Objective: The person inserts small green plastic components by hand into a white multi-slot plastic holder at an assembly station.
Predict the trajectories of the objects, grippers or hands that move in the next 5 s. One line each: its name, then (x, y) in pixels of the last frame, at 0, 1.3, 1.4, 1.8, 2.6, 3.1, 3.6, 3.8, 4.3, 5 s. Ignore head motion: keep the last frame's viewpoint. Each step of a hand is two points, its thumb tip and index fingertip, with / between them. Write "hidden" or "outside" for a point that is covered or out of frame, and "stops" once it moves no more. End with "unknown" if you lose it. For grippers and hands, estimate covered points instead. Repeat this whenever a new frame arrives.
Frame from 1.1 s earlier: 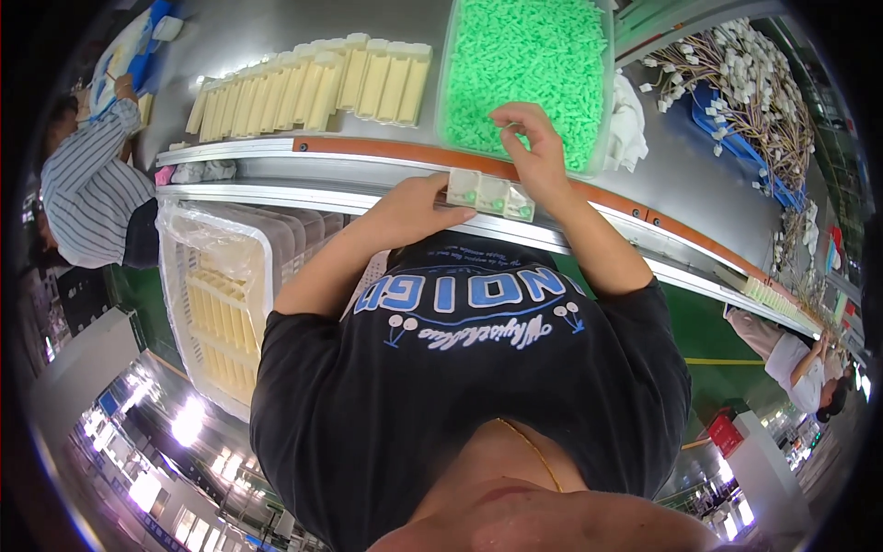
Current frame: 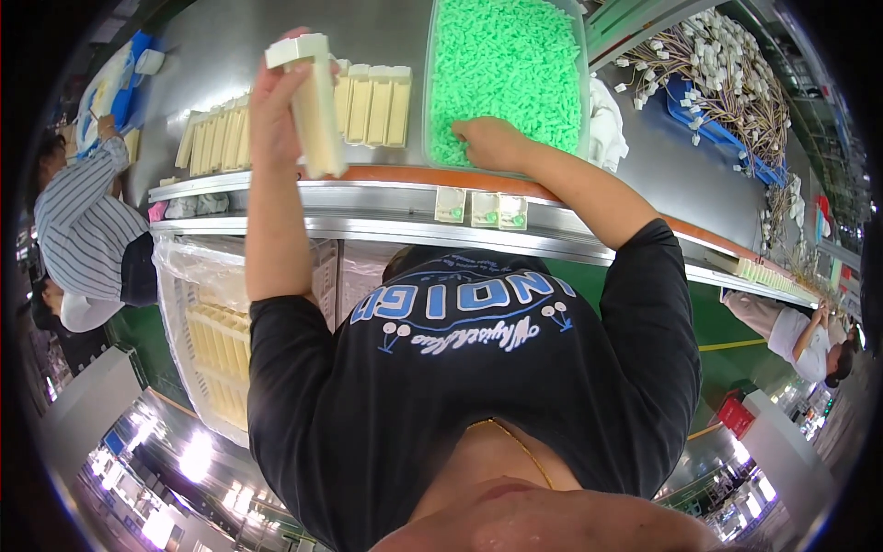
cream plastic holder with white end: (313, 108) (424, 144) (425, 145) (454, 198) (463, 231) (457, 201) (379, 196) (416, 201) (431, 208) (431, 208)
cream plastic holder with white end: (399, 106) (399, 106) (399, 106) (399, 106) (399, 106) (399, 106) (399, 106) (399, 106) (399, 106) (324, 99)
small green plastic component: hidden hidden hidden (485, 144) (495, 203) (471, 154) (388, 202) (425, 212) (438, 214) (438, 214)
left hand: (306, 61)/(303, 33) (421, 106)/(437, 116) (419, 106)/(436, 117) (464, 188)/(476, 173) (482, 237)/(505, 220) (481, 186)/(493, 160) (396, 202)/(368, 182) (427, 214)/(412, 197) (385, 71)/(390, 51) (319, 59)/(317, 44)
right hand: (472, 147)/(460, 138) (487, 135)/(490, 134) (488, 134)/(490, 131) (506, 138)/(503, 133) (512, 188)/(508, 189) (511, 173)/(471, 148) (518, 148)/(504, 126) (506, 157)/(493, 139) (509, 144)/(502, 131) (468, 118)/(465, 115)

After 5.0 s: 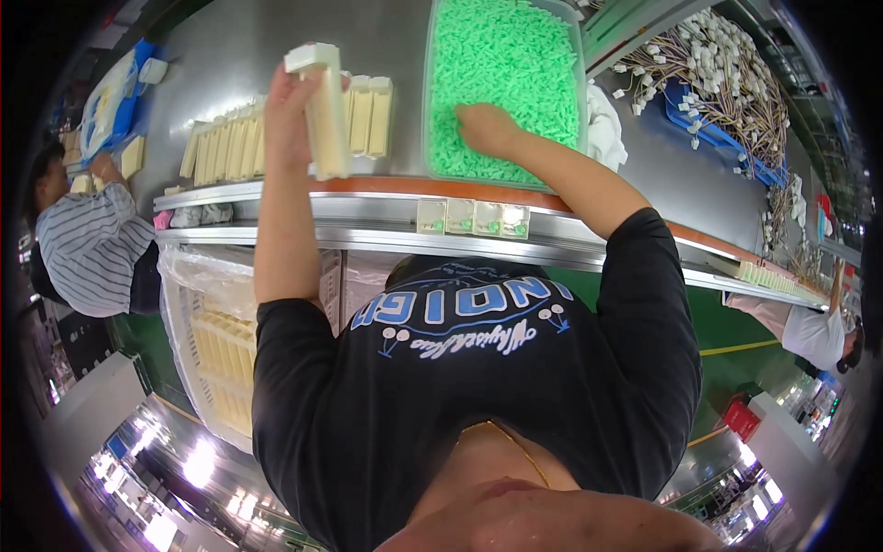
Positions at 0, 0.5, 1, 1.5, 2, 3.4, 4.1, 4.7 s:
cream plastic holder with white end: (324, 113) (378, 151) (408, 154) (419, 160) (439, 197) (341, 209) (408, 212) (408, 212)
cream plastic holder with white end: (379, 117) (379, 117) (379, 117) (379, 117) (379, 117) (379, 117) (379, 117) (333, 91)
small green plastic component: hidden hidden hidden hidden (447, 161) (341, 219) (414, 221) (414, 221)
left hand: (319, 74)/(317, 59) (366, 115)/(393, 121) (396, 121)/(414, 125) (408, 127)/(425, 132) (448, 202)/(455, 172) (361, 203)/(333, 191) (372, 85)/(374, 69) (314, 54)/(314, 34)
right hand: (468, 129)/(465, 125) (459, 135)/(456, 127) (452, 135)/(448, 128) (466, 129)/(463, 127) (458, 152)/(464, 149) (517, 146)/(501, 129) (513, 142)/(506, 133) (475, 147)/(463, 142)

